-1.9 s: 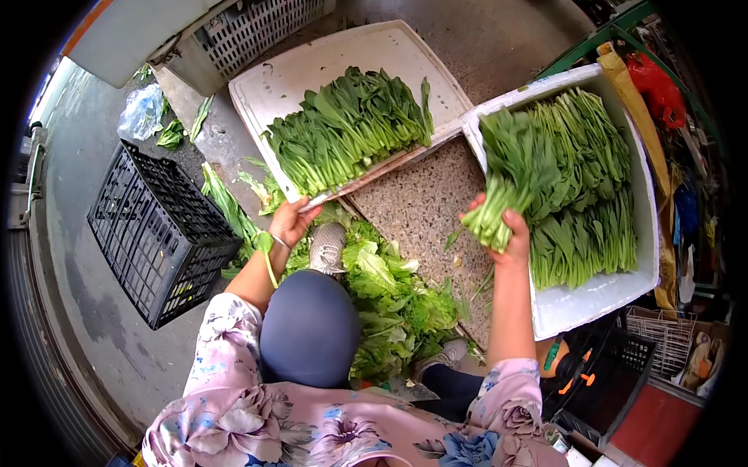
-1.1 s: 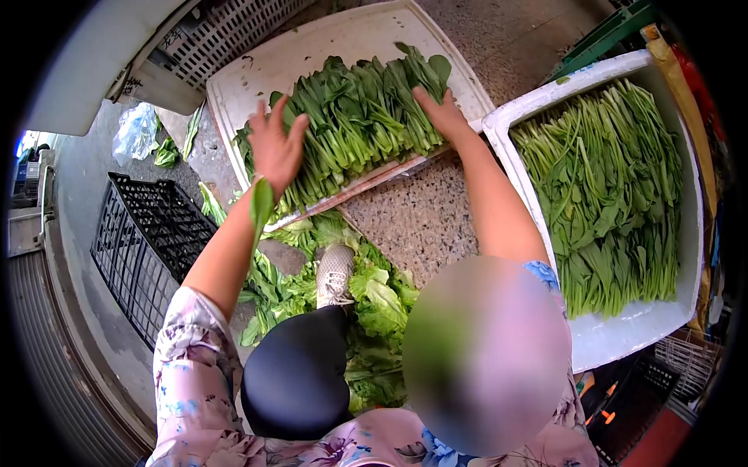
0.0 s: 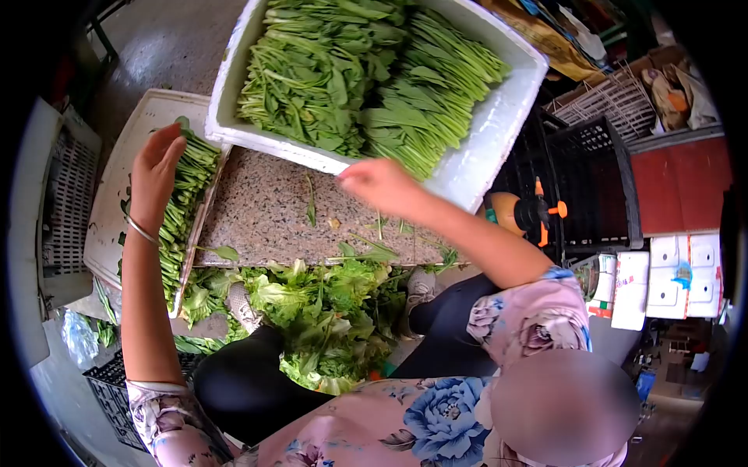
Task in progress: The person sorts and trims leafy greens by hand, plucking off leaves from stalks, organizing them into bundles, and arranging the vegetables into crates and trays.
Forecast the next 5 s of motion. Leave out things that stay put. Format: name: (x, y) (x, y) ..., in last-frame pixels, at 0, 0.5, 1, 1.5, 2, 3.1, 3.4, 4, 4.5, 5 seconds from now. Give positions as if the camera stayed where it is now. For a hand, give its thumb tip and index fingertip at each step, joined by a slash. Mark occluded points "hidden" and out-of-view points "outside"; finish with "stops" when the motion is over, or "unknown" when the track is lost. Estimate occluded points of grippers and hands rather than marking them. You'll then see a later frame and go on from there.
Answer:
bunch of leafy greens: hidden (412, 133) (412, 133) (417, 114) (412, 133) (401, 132) (410, 132) (421, 140) (396, 154) (259, 197)
left hand: (182, 138)/(176, 123) (419, 145)/(422, 151) (424, 111)/(422, 131) (441, 111)/(443, 122) (423, 130)/(433, 133) (411, 122)/(421, 122) (418, 125)/(431, 126) (434, 155)/(452, 139) (444, 202)/(445, 163) (294, 222)/(307, 210)
right hand: (347, 185)/(344, 182) (479, 119)/(462, 118) (465, 130)/(467, 128) (446, 143)/(453, 138) (462, 136)/(457, 133) (428, 137)/(426, 135) (445, 109)/(442, 117) (450, 107)/(434, 109) (490, 174)/(459, 155) (304, 279)/(304, 217)

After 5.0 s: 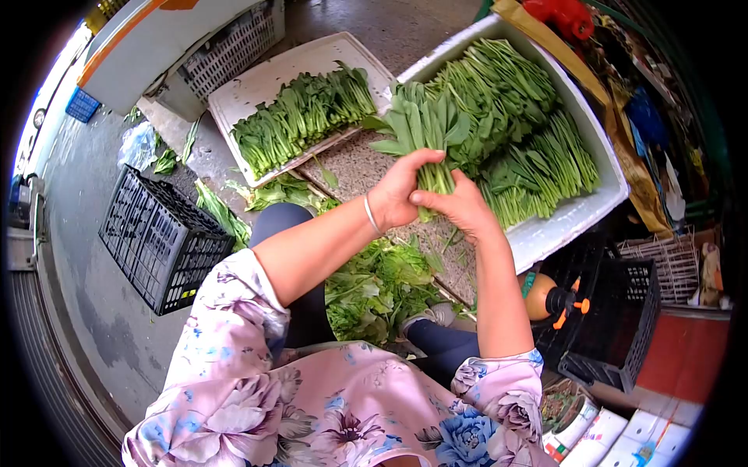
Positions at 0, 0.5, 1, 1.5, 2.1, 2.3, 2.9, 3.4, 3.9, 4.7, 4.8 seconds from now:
bunch of leafy greens: (425, 138) (330, 85) (366, 55) (372, 83) (384, 88) stops
bunch of leafy greens: hidden hidden hidden hidden hidden (573, 155) (573, 155) (572, 153) (564, 157) (555, 168) (555, 167)
left hand: (444, 157)/(450, 160) (301, 90)/(310, 96) (290, 106)/(300, 104) (289, 107)/(301, 107) (329, 104)/(346, 106) (382, 124)/(394, 129) (540, 180)/(540, 185) (568, 153)/(558, 170) (555, 146)/(563, 175) (553, 174)/(554, 177) (549, 170)/(553, 175)
right hand: (418, 195)/(434, 171) (336, 101)/(321, 102) (364, 74)/(381, 61) (379, 92)/(388, 89) (390, 94)/(387, 80) (525, 153)/(527, 142) (597, 175)/(606, 185) (592, 172)/(593, 175) (563, 194)/(570, 190) (586, 175)/(584, 178) (595, 171)/(595, 173)

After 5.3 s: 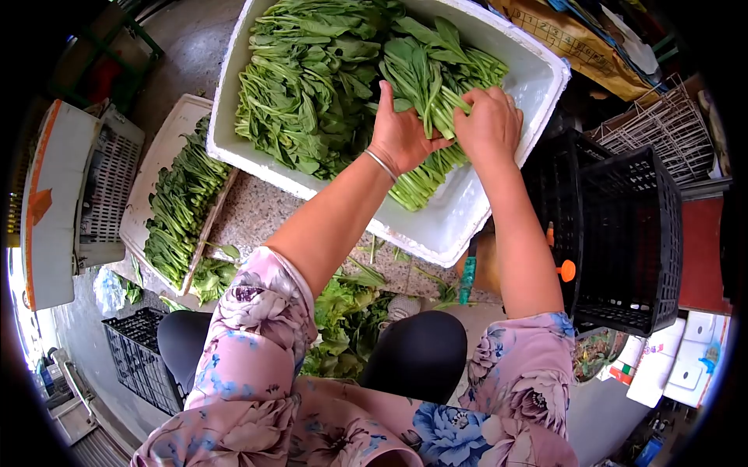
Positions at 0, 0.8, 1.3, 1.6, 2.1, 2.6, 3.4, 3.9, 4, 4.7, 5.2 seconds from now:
bunch of leafy greens: (425, 91) (429, 90) (419, 103) (414, 104) (408, 105) (404, 106) (402, 108) (404, 107) (402, 109) (408, 101) (403, 108)
ragged light green leaf: hidden hidden hidden hidden (488, 97) (493, 98) (501, 99) (438, 185) (394, 247) hidden hidden
left hand: (378, 79)/(446, 92) (430, 105)/(447, 109) (425, 91)/(445, 103) (426, 111)/(441, 112) (416, 115)/(438, 118) (430, 121)/(435, 125) (428, 125)/(433, 129) (430, 126)/(434, 131) (429, 123)/(434, 129) (437, 117)/(438, 125) (423, 121)/(429, 123)
right hand: (462, 107)/(470, 98) (411, 213)/(413, 205) (443, 147)/(446, 135) (452, 100)/(449, 90) (432, 225)/(415, 218) (481, 102)/(480, 97) (516, 102)/(501, 95) (472, 164)/(462, 164) (424, 212)/(418, 213) (445, 160)/(439, 142) (464, 132)/(468, 126)

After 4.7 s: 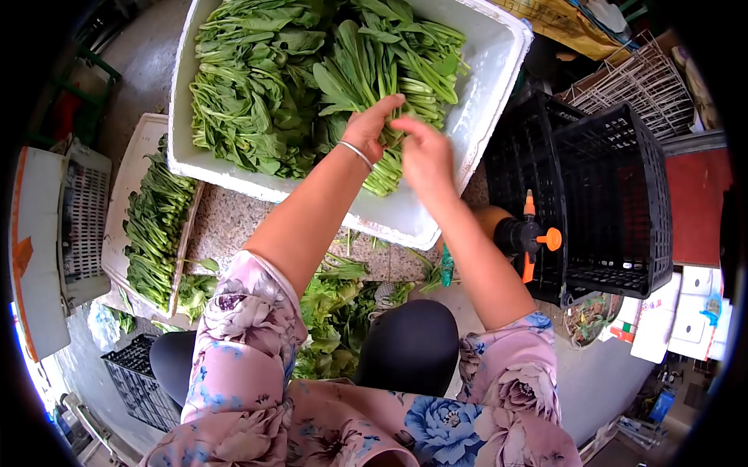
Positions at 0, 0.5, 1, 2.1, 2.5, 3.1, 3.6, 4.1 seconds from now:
bunch of leafy greens: (362, 84) (356, 92) (356, 96) (350, 105) (343, 110) stops
left hand: (395, 96)/(397, 104) (379, 102)/(387, 103) (375, 110)/(383, 111) (346, 113)/(373, 110) (326, 113)/(368, 103) (325, 119)/(363, 109) (323, 117)/(374, 108) (321, 118)/(364, 108)
right hand: (407, 139)/(399, 122) (425, 107)/(429, 101) (390, 138)/(392, 125) (410, 106)/(413, 110) (396, 86)/(409, 91) (361, 84)/(375, 84) (410, 98)/(416, 98) (399, 124)/(401, 115)

